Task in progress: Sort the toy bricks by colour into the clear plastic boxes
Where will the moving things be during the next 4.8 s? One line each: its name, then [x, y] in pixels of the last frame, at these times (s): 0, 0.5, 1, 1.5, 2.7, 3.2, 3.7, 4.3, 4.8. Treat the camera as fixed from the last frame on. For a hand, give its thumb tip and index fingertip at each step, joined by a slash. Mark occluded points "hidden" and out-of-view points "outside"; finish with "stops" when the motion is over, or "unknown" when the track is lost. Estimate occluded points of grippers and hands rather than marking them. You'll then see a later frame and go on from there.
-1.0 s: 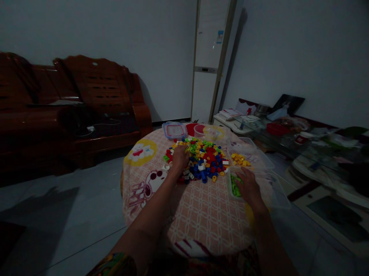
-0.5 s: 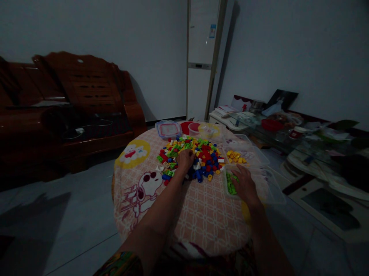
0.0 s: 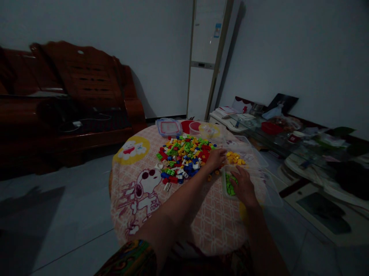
left hand: [224, 158]/[227, 154] [194, 153]/[196, 149] [196, 155]/[198, 152] [196, 157]/[199, 156] [196, 155]/[197, 156] [195, 153]/[196, 153] [228, 159]/[229, 154] [201, 156]/[203, 156] [204, 160]/[206, 158]

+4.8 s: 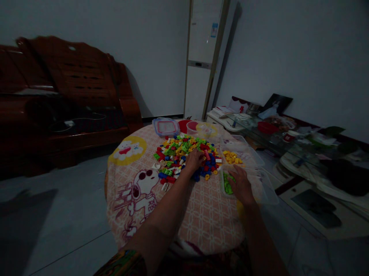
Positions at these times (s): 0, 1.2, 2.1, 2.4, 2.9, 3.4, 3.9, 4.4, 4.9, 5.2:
yellow round brick: [207, 177] [207, 177] [207, 177] [207, 177] [207, 177] [207, 177] [207, 177] [209, 173] [212, 168] [222, 159]
left hand: [202, 160]/[204, 158] [206, 156]/[209, 154] [199, 159]/[201, 159] [202, 159]/[203, 159] [202, 158]/[200, 155] [223, 157]/[224, 154] [210, 169]/[212, 171] [206, 175]/[212, 173] [211, 169]/[214, 170] [221, 162]/[223, 160]

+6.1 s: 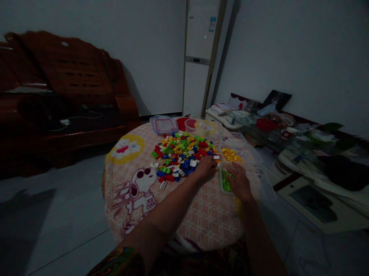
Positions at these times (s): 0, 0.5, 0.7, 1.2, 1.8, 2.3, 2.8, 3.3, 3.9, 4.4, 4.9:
small yellow brick: [216, 169] [219, 159] [227, 153] hidden hidden hidden hidden hidden hidden hidden hidden
left hand: [216, 169]/[216, 169] [217, 160]/[220, 160] [225, 156]/[228, 151] [206, 162]/[208, 162] [190, 153]/[193, 152] [191, 160]/[194, 158] [190, 163]/[192, 163] [190, 167]/[193, 166] [189, 167]/[192, 166] [189, 163]/[192, 163] [187, 166]/[191, 166]

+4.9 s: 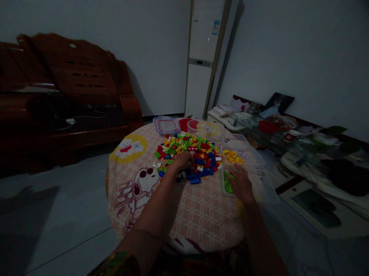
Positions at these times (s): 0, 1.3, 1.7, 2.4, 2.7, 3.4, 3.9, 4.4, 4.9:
left hand: [189, 167]/[193, 166] [193, 170]/[192, 167] [193, 162]/[193, 164] [221, 158]/[226, 149] [203, 161]/[205, 161] [196, 167]/[200, 167] [201, 162]/[201, 163] [224, 158]/[228, 151] [201, 161]/[203, 162]

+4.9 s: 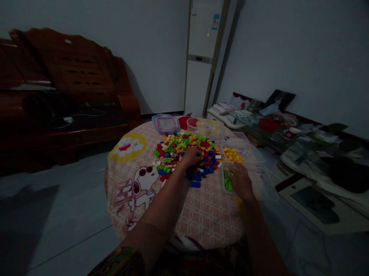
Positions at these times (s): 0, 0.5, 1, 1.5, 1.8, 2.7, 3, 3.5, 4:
long yellow brick: hidden hidden hidden [208, 157] [221, 154] hidden hidden hidden hidden
left hand: [201, 160]/[203, 160] [203, 164]/[206, 162] [204, 161]/[204, 162] [206, 158]/[207, 157] [221, 157]/[223, 155] [202, 164]/[203, 164] [201, 164]/[203, 162] [200, 162]/[203, 161] [210, 159]/[213, 158]

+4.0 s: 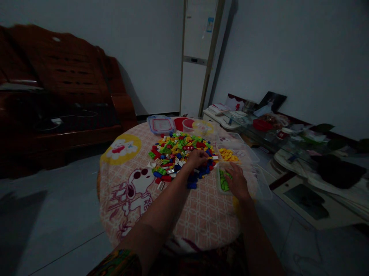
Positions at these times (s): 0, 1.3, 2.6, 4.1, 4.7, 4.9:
left hand: [206, 160]/[209, 159] [196, 163]/[201, 163] [221, 157]/[223, 155] [182, 157]/[183, 155] [185, 168]/[183, 168] [184, 165]/[183, 165]

